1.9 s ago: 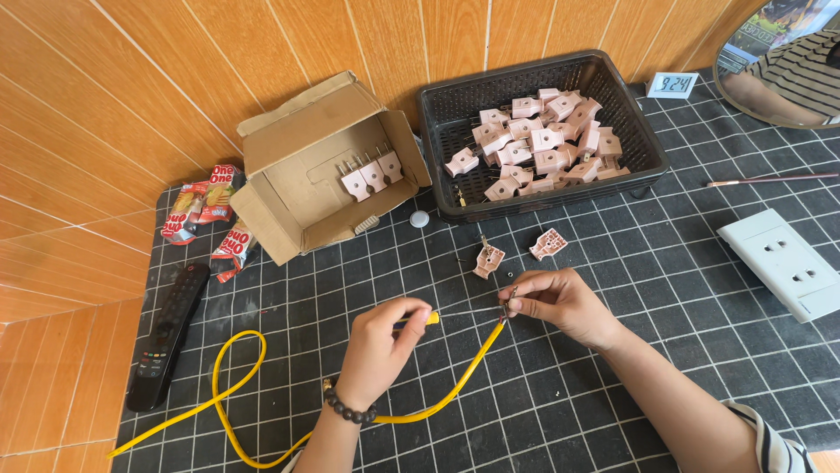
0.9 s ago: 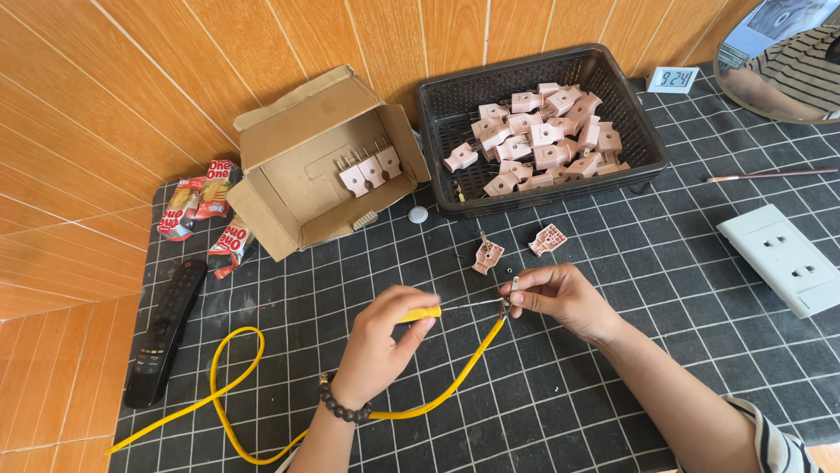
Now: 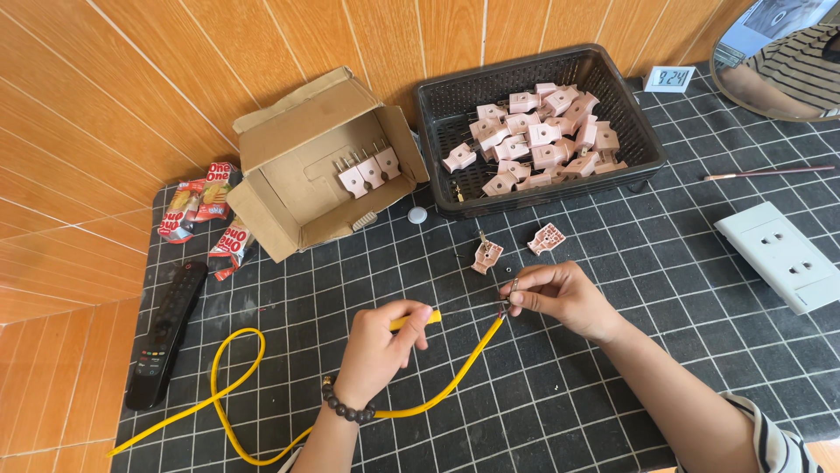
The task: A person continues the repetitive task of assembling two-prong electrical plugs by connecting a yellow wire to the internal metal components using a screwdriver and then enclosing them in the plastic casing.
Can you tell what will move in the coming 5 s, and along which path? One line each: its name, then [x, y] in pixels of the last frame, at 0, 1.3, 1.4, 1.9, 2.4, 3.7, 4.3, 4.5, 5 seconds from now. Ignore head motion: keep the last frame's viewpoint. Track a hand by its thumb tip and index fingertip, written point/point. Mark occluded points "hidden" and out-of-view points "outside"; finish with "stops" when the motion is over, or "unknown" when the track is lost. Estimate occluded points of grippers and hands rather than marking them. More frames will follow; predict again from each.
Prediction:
yellow-handled screwdriver: [434, 317] [421, 307] [424, 317] [453, 353] [457, 361] [446, 344] [445, 339] [441, 315] [447, 306]
brass plug prong: [511, 293] [502, 282] [504, 277] [501, 281] [514, 287] [482, 277] stops
brass plug prong: [482, 238] [482, 238] [482, 238] [482, 238] [482, 238] [496, 241] [525, 254] [537, 245] [529, 259]
left hand: [426, 311]/[433, 318] [426, 313]/[432, 298] [440, 319]/[444, 306] [472, 346]/[465, 345] [473, 352]/[466, 351] [457, 338]/[450, 341] [462, 338]/[454, 315] [450, 326]/[448, 292] [446, 319]/[449, 301]
right hand: [512, 302]/[501, 295] [509, 284]/[498, 278] [513, 279]/[501, 272] [515, 277]/[499, 266] [501, 282]/[489, 243] [500, 288]/[487, 256] [527, 257]/[525, 248] [530, 258]/[541, 239] [527, 268]/[526, 248]

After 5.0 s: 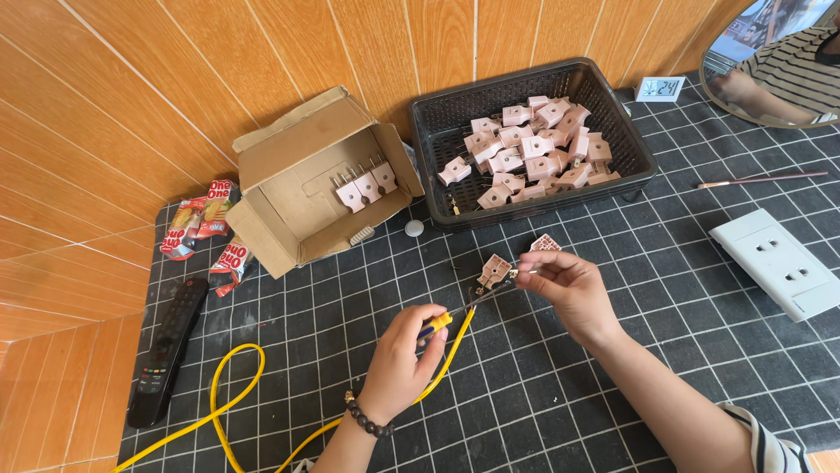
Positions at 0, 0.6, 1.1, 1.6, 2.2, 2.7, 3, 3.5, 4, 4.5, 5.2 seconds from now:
yellow-handled screwdriver: [444, 319] [456, 350] [464, 358] [439, 329] [436, 324] stops
brass plug prong: [525, 271] [472, 341] [470, 339] [507, 287] stops
left hand: [442, 332]/[446, 314] [471, 353]/[467, 348] [479, 361]/[475, 362] [449, 338]/[446, 317] [440, 331]/[440, 314] [439, 329]/[440, 312] [431, 327]/[441, 307] [434, 332]/[438, 310] [421, 321]/[430, 313] stops
right hand: [523, 279]/[521, 259] [488, 350]/[474, 312] [479, 356]/[466, 335] [510, 304]/[501, 299] [523, 290]/[517, 284] [520, 296]/[515, 287] stops

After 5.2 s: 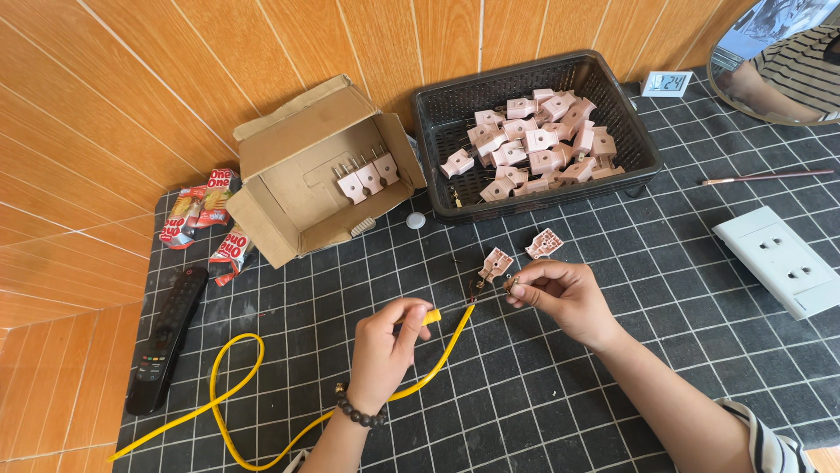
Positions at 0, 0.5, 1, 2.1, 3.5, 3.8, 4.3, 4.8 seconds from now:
yellow-handled screwdriver: [433, 315] [435, 314] [396, 303] stops
brass plug prong: [480, 282] [480, 282] [480, 282] [522, 317] [521, 328] [527, 330] [525, 318] [521, 315]
left hand: [423, 312]/[432, 310] [425, 313]/[432, 304] [397, 307]/[395, 288] [481, 363]/[497, 333] [463, 348]/[489, 313] [467, 355]/[493, 317] stops
right hand: [517, 293]/[513, 286] [521, 288]/[519, 280] [524, 278]/[519, 274] [529, 274]/[522, 270] [516, 288]/[510, 289] [514, 294]/[507, 293] [513, 298]/[505, 296] [510, 301]/[507, 294]

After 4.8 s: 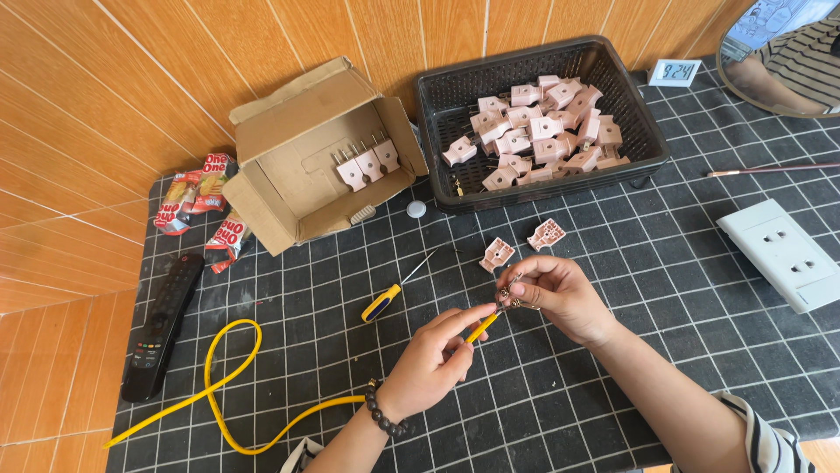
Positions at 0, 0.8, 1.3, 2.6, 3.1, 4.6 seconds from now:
yellow-handled screwdriver: [392, 290] [392, 290] [392, 290] [416, 289] [435, 309] [444, 301]
brass plug prong: [524, 305] [526, 305] [527, 307] [542, 288] [531, 295] [523, 300]
brass plug prong: [511, 284] [508, 291] [506, 293] [523, 268] [516, 273] [509, 278]
left hand: [469, 347]/[497, 308] [471, 350]/[498, 310] [472, 350]/[499, 311] [399, 288]/[412, 273] [430, 315]/[435, 307] [428, 313]/[440, 299]
right hand: [512, 291]/[510, 285] [516, 290]/[515, 284] [513, 291]/[510, 286] [528, 271]/[522, 267] [522, 276]/[518, 272] [512, 284]/[515, 278]

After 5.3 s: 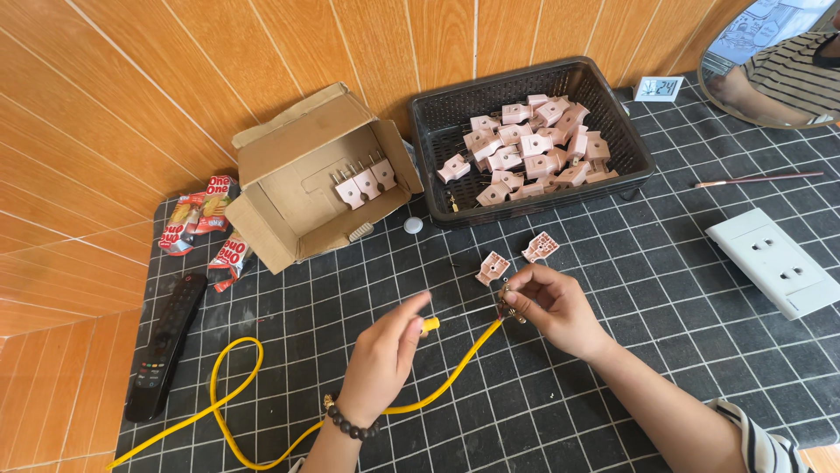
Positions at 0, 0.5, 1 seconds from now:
left hand: [419, 327]/[425, 297] [422, 323]/[429, 311] [424, 334]/[426, 316]

